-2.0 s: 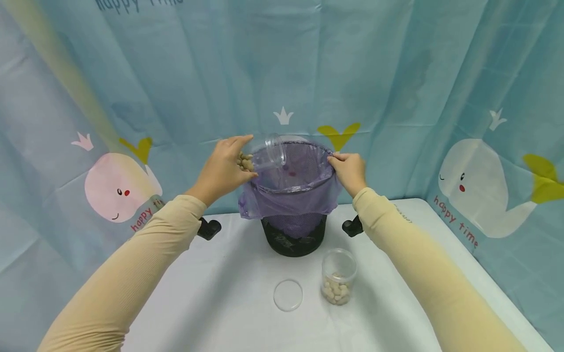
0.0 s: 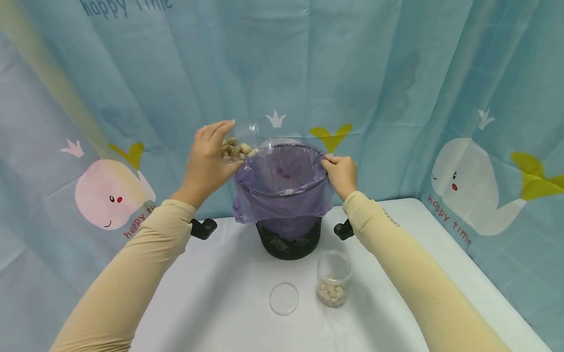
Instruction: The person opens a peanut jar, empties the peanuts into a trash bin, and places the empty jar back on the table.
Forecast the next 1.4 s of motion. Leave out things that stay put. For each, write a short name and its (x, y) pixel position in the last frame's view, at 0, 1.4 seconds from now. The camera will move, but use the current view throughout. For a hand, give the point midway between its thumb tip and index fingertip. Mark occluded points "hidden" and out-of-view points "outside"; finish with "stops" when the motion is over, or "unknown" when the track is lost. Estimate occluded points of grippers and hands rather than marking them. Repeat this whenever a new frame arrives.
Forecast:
clear plastic peanut jar: (246, 143) (255, 153)

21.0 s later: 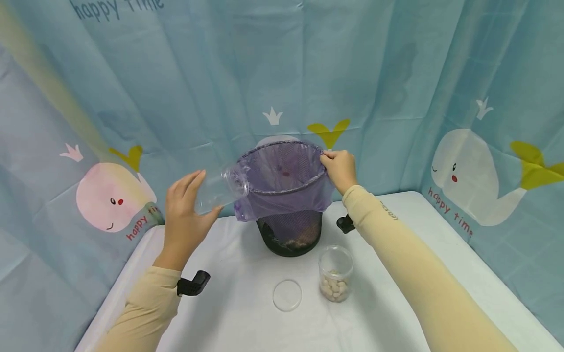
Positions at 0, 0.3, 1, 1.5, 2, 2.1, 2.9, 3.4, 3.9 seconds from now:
clear plastic peanut jar: (221, 189) (217, 197) (217, 223) (221, 242) (227, 254) (228, 257) (236, 270) (239, 273) (239, 277)
left hand: (205, 191) (201, 201) (204, 228) (212, 248) (220, 260) (222, 263) (230, 279) (234, 282) (235, 285)

